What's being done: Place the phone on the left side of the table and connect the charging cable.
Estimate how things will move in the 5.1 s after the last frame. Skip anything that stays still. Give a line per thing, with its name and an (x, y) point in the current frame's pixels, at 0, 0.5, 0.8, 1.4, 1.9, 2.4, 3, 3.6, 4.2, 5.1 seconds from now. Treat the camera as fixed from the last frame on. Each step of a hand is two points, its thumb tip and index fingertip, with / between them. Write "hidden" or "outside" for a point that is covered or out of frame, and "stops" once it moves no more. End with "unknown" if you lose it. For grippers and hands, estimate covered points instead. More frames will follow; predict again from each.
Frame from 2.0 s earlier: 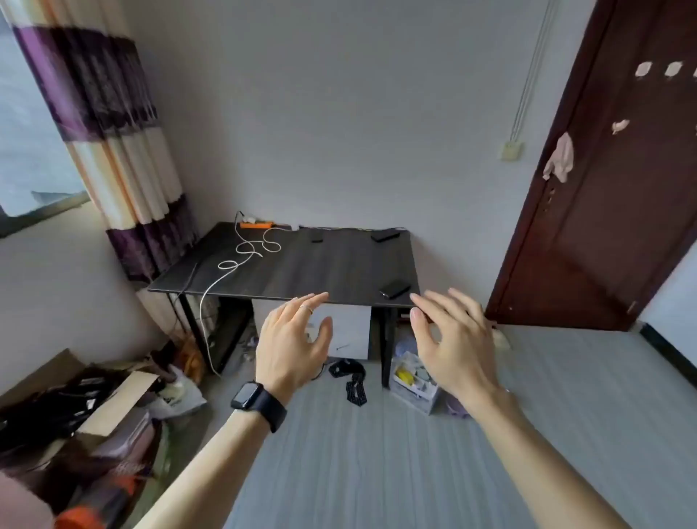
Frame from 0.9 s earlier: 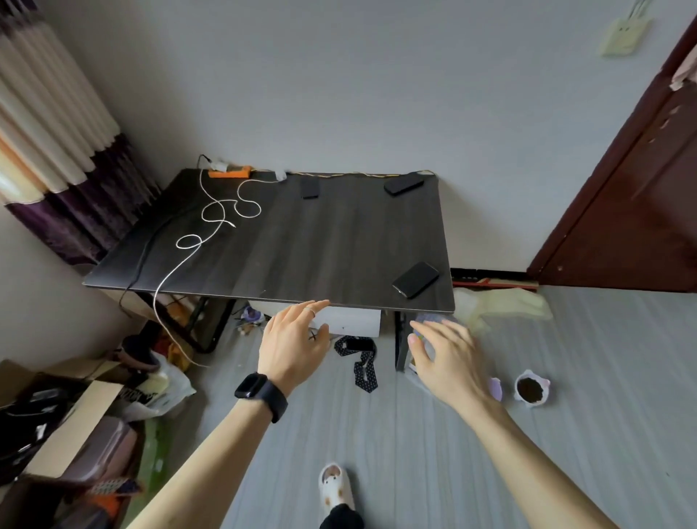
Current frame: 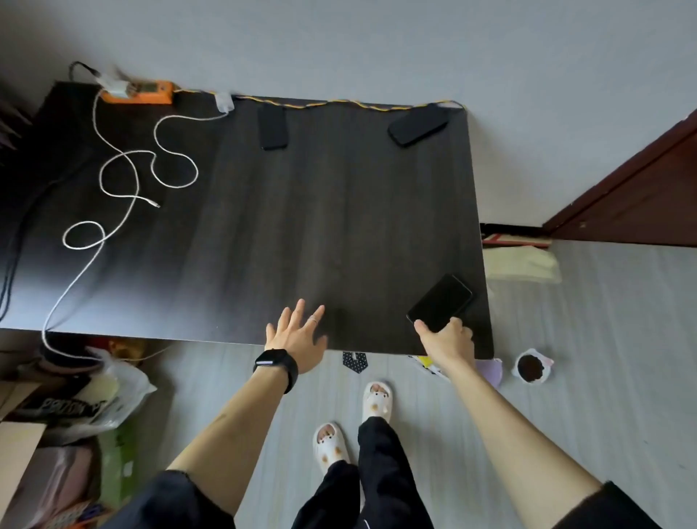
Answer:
black phone with silver rim: (440, 302) (440, 300) (416, 300) (158, 310) outside outside outside outside hidden hidden
white charger with white cable: (120, 87) (120, 87) (120, 87) (120, 87) (120, 87) (120, 87) (120, 87) (120, 87) (120, 87) (140, 99)
left hand: (323, 334)/(320, 304) (329, 337)/(318, 305) (324, 332)/(319, 311) (137, 314)/(133, 295) outside outside outside outside (45, 138)/(48, 121) (71, 150)/(68, 130)
right hand: (417, 322)/(452, 323) (415, 304)/(459, 315) (406, 312)/(422, 306) (165, 327)/(172, 321) (44, 339)/(52, 336) (18, 291)/(26, 283) (93, 276)/(99, 275) (94, 257)/(120, 235) (61, 118)/(80, 98) (160, 145)/(169, 133)

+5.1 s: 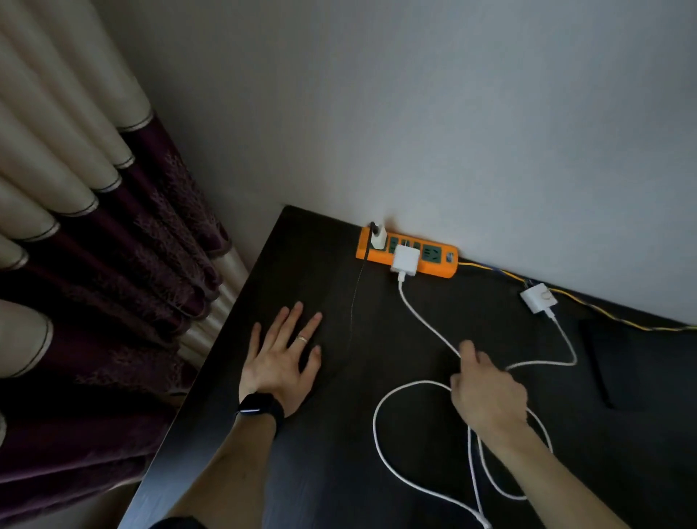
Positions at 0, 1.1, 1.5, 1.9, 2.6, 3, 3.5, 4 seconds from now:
black multi-head charging cable: (355, 300) (384, 319) (392, 344) (391, 346) (385, 355) (385, 359) (379, 364) (379, 364)
small white USB power adapter: (378, 237) (409, 223) (390, 237) (392, 237) (383, 236) stops
white charger with white cable: (405, 260) (368, 282) stops
left hand: (315, 344)/(314, 308) (316, 343)/(313, 305) (317, 342)/(313, 305) (317, 343)/(313, 305) (317, 343)/(314, 306) (316, 343)/(313, 307) (316, 343)/(313, 307) outside
right hand: (456, 369)/(465, 343) (391, 227)/(403, 232) (383, 244)/(392, 231) (384, 246)/(391, 233) (378, 246)/(385, 231) (384, 249)/(392, 236) (400, 293)/(411, 263) outside

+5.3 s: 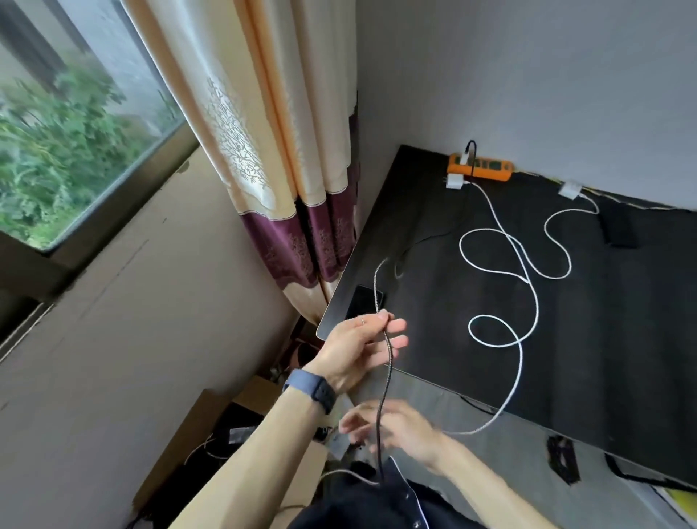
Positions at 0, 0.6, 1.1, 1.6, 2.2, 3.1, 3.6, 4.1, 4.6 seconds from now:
black multi-head charging cable: (389, 360) (368, 411) (393, 351) (390, 343) (344, 375) (360, 450) (359, 483) (393, 446) (419, 433)
left hand: (385, 316)/(393, 319) (326, 369)/(300, 356) (384, 367)/(367, 367) (378, 385)/(386, 357) (265, 386)/(253, 400) outside outside/(322, 514) (362, 484)/(358, 483) (442, 495)/(424, 477)
right hand: (358, 411)/(343, 426) (453, 460)/(445, 474) (443, 398)/(447, 427) (387, 375)/(390, 399) (397, 414)/(418, 442) (436, 433)/(462, 458) (397, 527)/outside (431, 498)/(457, 524) (436, 472)/(448, 499)

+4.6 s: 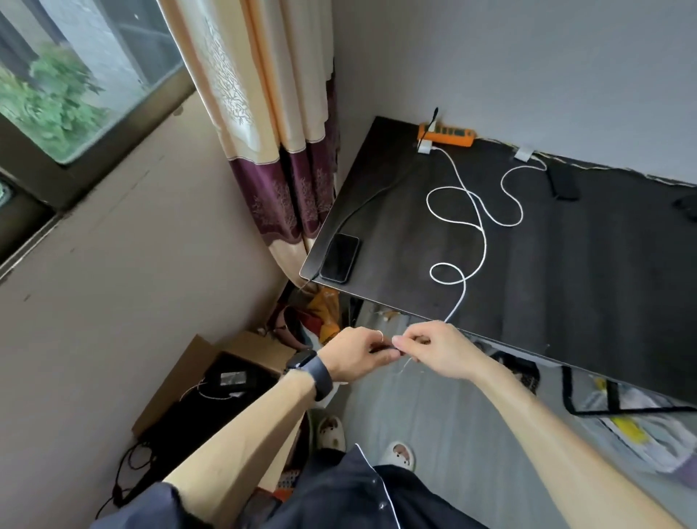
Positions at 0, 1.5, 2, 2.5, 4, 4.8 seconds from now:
black phone with silver rim: (341, 257) (341, 257) (341, 257) (341, 257) (379, 219) (395, 231)
black multi-head charging cable: (390, 346) (398, 332) (404, 336) (371, 371) (388, 312) (395, 322)
left hand: (400, 356)/(388, 353) (401, 328)/(406, 338) (411, 331)/(414, 341) (357, 348)/(338, 360) (381, 220)/(365, 225) (395, 232)/(383, 234)
right hand: (395, 335)/(403, 355) (417, 303)/(425, 302) (423, 307)/(427, 307) (394, 334)/(391, 343) (400, 269)/(395, 274) (401, 264)/(398, 270)

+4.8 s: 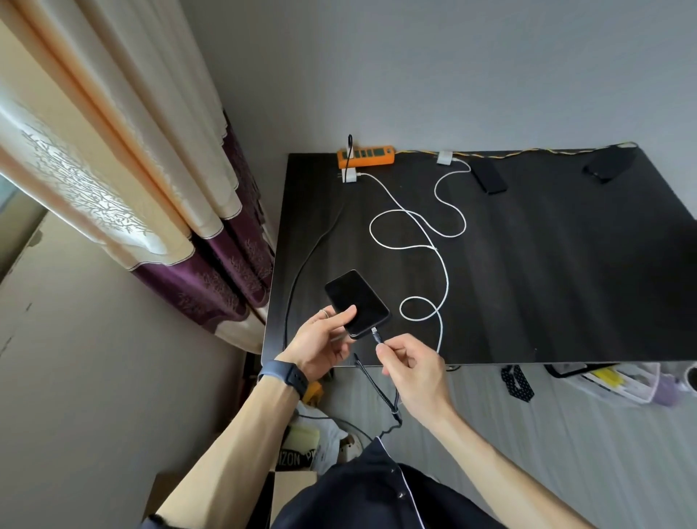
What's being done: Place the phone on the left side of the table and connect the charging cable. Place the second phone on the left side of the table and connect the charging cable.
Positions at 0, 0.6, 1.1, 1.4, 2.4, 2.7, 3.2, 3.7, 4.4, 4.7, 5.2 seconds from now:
black phone with silver rim: (357, 303) (360, 301) (351, 336) (313, 377) (311, 325) (309, 326) (308, 324) (305, 325) stops
black multi-head charging cable: (392, 408) (410, 420) (355, 432) (291, 475) (303, 265) stops
left hand: (360, 311)/(347, 314) (368, 317)/(361, 308) (350, 347)/(349, 330) (306, 385)/(300, 381) (295, 357)/(282, 328) (297, 357)/(279, 329) (297, 356)/(282, 337) (298, 355)/(281, 325) (304, 357)/(291, 334) (350, 323)/(341, 301) (474, 291)/(468, 269)
right hand: (380, 349)/(380, 358) (391, 351)/(390, 361) (370, 354)/(372, 362) (322, 374)/(329, 380) (326, 319)/(325, 315) (311, 347)/(325, 317) (305, 347)/(325, 311) (310, 349)/(324, 315) (337, 351)/(336, 334) (422, 328)/(415, 314) (585, 305)/(576, 291)

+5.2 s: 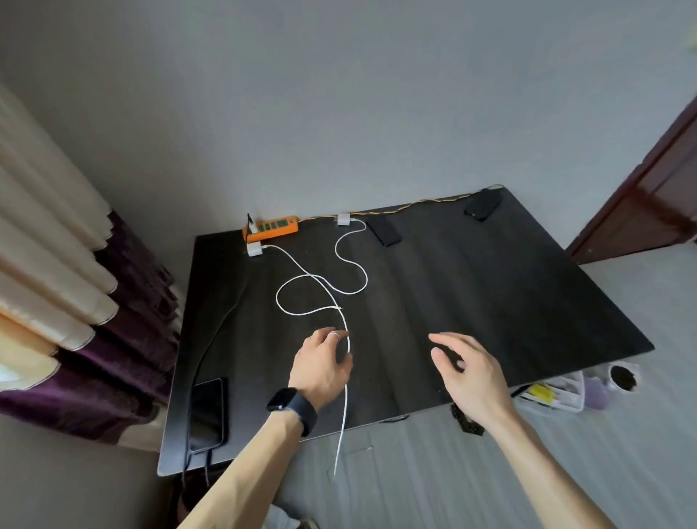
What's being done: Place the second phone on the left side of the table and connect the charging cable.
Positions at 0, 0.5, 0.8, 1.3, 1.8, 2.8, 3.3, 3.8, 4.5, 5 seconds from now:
dark phone with smudged screen: (383, 229) (383, 229) (383, 229) (383, 229) (391, 231) (450, 303) (404, 382) (296, 412) (256, 400) (260, 398)
left hand: (348, 355)/(344, 333) (412, 314)/(405, 296) (405, 270)/(400, 258) (404, 245)/(389, 234) (406, 245)/(393, 233) (438, 309)/(432, 292) (402, 401)/(396, 402) (279, 439)/(276, 437) (213, 459)/(208, 416) (213, 461)/(209, 419)
right hand: (436, 352)/(429, 340) (486, 308)/(477, 299) (466, 271)/(462, 265) (440, 277)/(444, 262) (440, 279)/(445, 265) (470, 292)/(464, 291) (421, 394)/(416, 392) (312, 427)/(311, 421) (270, 411)/(270, 409) (270, 407)/(279, 399)

